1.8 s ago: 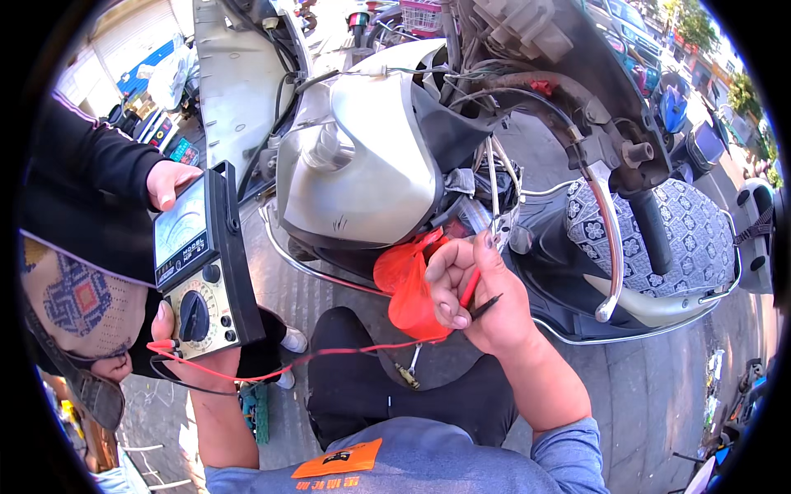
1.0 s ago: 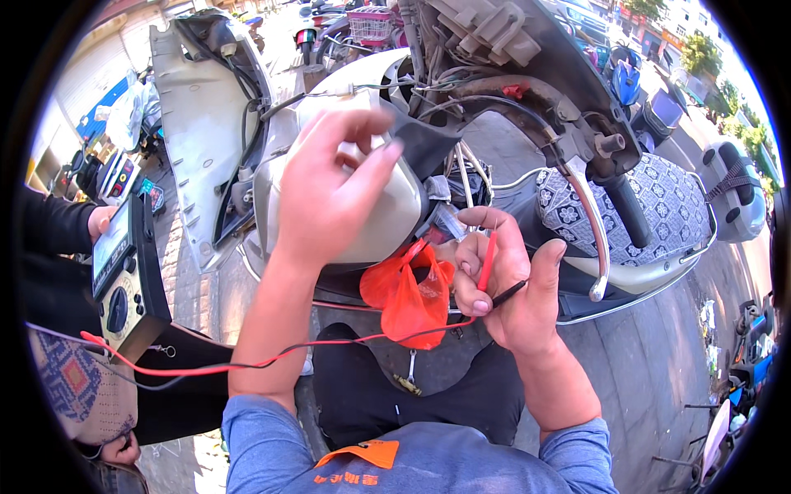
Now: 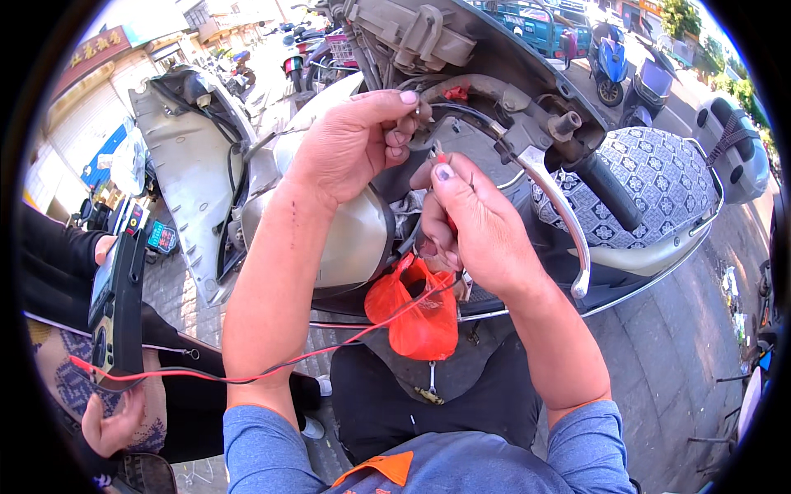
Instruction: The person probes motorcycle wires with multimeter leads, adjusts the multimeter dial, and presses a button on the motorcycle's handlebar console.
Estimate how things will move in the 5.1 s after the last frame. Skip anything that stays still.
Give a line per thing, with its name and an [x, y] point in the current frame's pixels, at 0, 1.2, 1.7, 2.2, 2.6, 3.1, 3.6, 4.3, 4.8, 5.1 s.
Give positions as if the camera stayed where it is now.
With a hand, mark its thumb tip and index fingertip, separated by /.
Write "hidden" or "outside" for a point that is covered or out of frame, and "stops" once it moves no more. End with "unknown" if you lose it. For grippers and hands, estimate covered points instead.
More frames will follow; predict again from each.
red multimeter probe: [446, 185] [434, 174] [437, 176] [434, 174] [438, 178] [405, 184] [422, 188] [420, 206] [419, 212] [419, 215]
black multimeter probe: hidden [447, 222] [449, 225] [444, 222] [443, 227] [455, 264] [463, 245] [432, 238] [416, 234] [423, 224]
thin motorcycle switch wires: [423, 111] [428, 110] [430, 112] [429, 112] [429, 109] [407, 111] [423, 112] [435, 121] [429, 114] [425, 112]
left hand: [409, 95]/[421, 105] [417, 106]/[427, 117] [418, 106]/[429, 119] [417, 109]/[428, 119] [414, 109]/[432, 123] [391, 93]/[403, 108] [408, 119]/[421, 99] [420, 118]/[432, 113] [421, 121]/[421, 101] [411, 119]/[416, 99]
right hand: [441, 168]/[417, 191] [432, 152]/[410, 178] [434, 155]/[414, 181] [435, 148]/[408, 176] [443, 144]/[406, 167] [460, 203]/[433, 218] [452, 199]/[439, 218] [429, 187]/[409, 175] [412, 198]/[397, 186] [417, 187]/[407, 182]

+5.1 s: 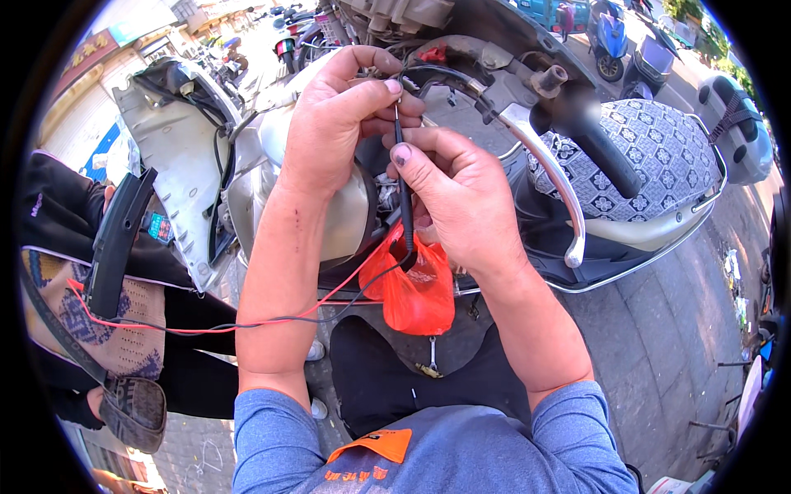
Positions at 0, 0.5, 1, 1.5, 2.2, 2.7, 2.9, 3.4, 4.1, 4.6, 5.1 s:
black multimeter probe: [404, 191] [411, 186] [421, 176] [435, 168] [431, 176] stops
silver brake lever: [560, 179] [560, 179] [560, 179] [560, 179] [594, 162] [602, 145] [602, 147] [600, 144] [589, 160] [595, 158] [601, 143]
thin motorcycle switch wires: [403, 78] [404, 81] [424, 92] [433, 76] [428, 77] stops
left hand: [389, 85]/[394, 66] [395, 85]/[398, 68] [417, 101]/[408, 80] [431, 101]/[424, 86] [428, 106]/[417, 85] [429, 108]/[417, 85] [426, 108]/[415, 87] [423, 104]/[416, 85] stops
right hand: [396, 153]/[387, 149] [402, 148]/[393, 146] [422, 136]/[412, 143] [549, 320]/[545, 278] [606, 195]/[628, 122] [620, 164]/[622, 115] [620, 163]/[622, 117] [618, 161]/[621, 111] [576, 200]/[630, 121] [615, 197]/[630, 117] [621, 159]/[609, 104]

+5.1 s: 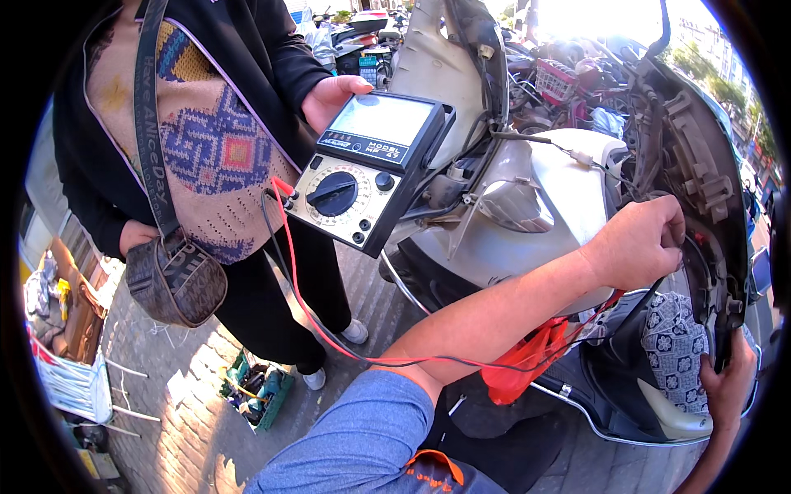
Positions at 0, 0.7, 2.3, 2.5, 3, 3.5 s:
silver brake lever: [712, 343] [709, 342] [702, 358] [704, 354] [710, 361] [716, 350]
right hand: [714, 361]/[732, 321] [711, 366]/[733, 324] [687, 383]/[737, 338] [689, 386]/[736, 335] [704, 393]/[741, 344] [718, 375]/[743, 329]

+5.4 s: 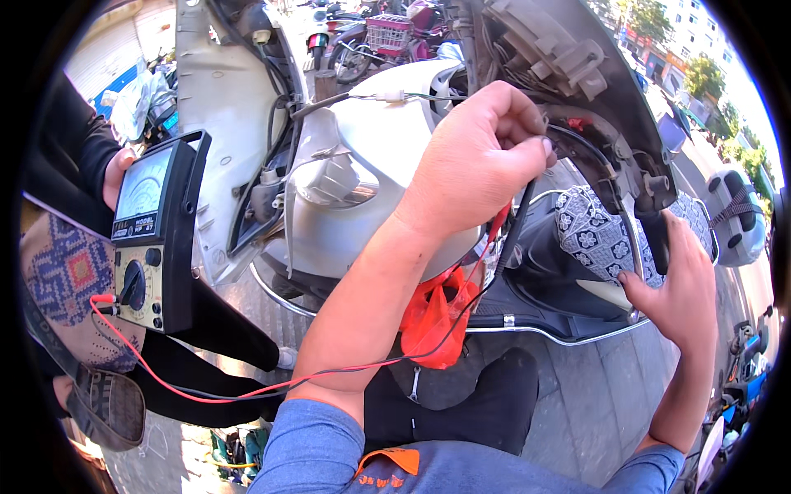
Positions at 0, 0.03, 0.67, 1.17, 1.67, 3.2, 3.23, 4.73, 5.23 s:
red multimeter probe: [498, 222] [499, 220] [499, 234] [493, 228] [494, 227] [490, 230] [490, 231] [512, 203] [500, 208]
silver brake lever: [634, 247] [633, 247] [654, 235] [641, 247] [640, 233] [644, 217] [643, 217] [629, 231] [630, 228]
thin motorcycle switch wires: [549, 136] [549, 135] [564, 136] [549, 130] [550, 128] [549, 128] [548, 129] [536, 136] [533, 132]
left hand: [545, 146]/[536, 131] [545, 144]/[535, 130] [557, 151]/[544, 136] [543, 151]/[533, 135] [546, 151]/[532, 133] [545, 150]/[533, 133] [545, 150]/[532, 133] [534, 144]/[524, 134] [531, 137]/[521, 128]
right hand: [638, 278]/[673, 214] [638, 277]/[672, 213] [664, 247]/[673, 207] [668, 280]/[691, 228] [642, 261]/[670, 218] [657, 233]/[674, 189] [657, 232]/[675, 189] [630, 246]/[649, 212] [631, 245]/[650, 210]

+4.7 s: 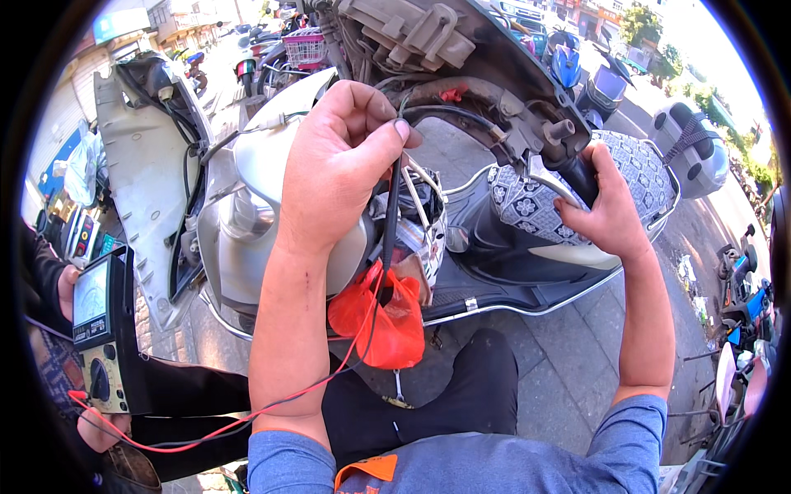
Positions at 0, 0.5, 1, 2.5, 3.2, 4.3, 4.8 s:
red multimeter probe: [393, 191] [380, 199] [378, 199] [378, 187] [376, 211] [388, 229] [378, 256]
black multimeter probe: [391, 216] [387, 212] [386, 211] [382, 207] [386, 222] [410, 215] [413, 240]
silver brake lever: [557, 186] [557, 183] [557, 186] [542, 199] [548, 201] [562, 188] [569, 189]
thin motorcycle switch wires: [403, 116] [397, 113] [398, 114] [392, 117] [409, 114] [418, 107] [432, 113]
left hand: [400, 125]/[390, 118] [396, 119]/[385, 113] [395, 120]/[384, 113] [389, 125]/[380, 116] [402, 127]/[387, 117] [421, 130]/[405, 119] [427, 130]/[416, 120]
right hand: [562, 203]/[576, 161] [563, 201]/[576, 159] [561, 201]/[576, 161] [560, 218]/[579, 156] [596, 164]/[527, 193] [592, 220]/[599, 144] [577, 216]/[597, 158]

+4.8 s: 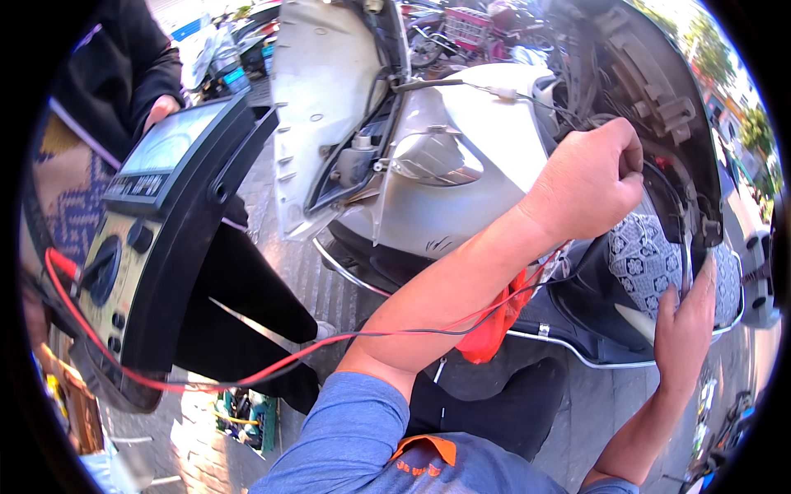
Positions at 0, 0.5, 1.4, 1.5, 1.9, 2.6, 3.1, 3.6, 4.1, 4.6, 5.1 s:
red multimeter probe: [552, 257] hidden hidden hidden hidden hidden [582, 243] [596, 206] [597, 195] [592, 206] [585, 208]
black multimeter probe: [587, 257] [580, 260] [581, 249] [583, 250] [591, 248] [589, 246] [598, 251] [582, 230] [578, 251] [607, 204] [606, 204]
silver brake lever: [685, 269] [686, 266] [684, 256] [684, 256] [683, 255] [680, 252] [689, 266] [675, 281] stops
thin motorcycle switch wires: [643, 169] [639, 168] [638, 165] [637, 164] [636, 164] [634, 162] [647, 169] [632, 162] [624, 154] [612, 150] [611, 154]
left hand: [635, 180]/[628, 167] [632, 175]/[627, 165] [629, 178]/[622, 162] [629, 177]/[621, 162] [628, 175]/[621, 158] [627, 175]/[619, 160] [632, 175]/[621, 160] [629, 166]/[623, 155] [623, 159]/[619, 146] [601, 133]/[599, 122] [603, 144]/[599, 133]
right hand: [681, 293]/[711, 255] [677, 290]/[712, 251] [694, 268]/[713, 246] [693, 268]/[713, 245] [691, 266]/[712, 245] [691, 265]/[707, 246] [687, 268]/[709, 248] [617, 300]/[630, 278] [582, 227]/[574, 243] [609, 205]/[590, 206] [609, 199]/[599, 201]

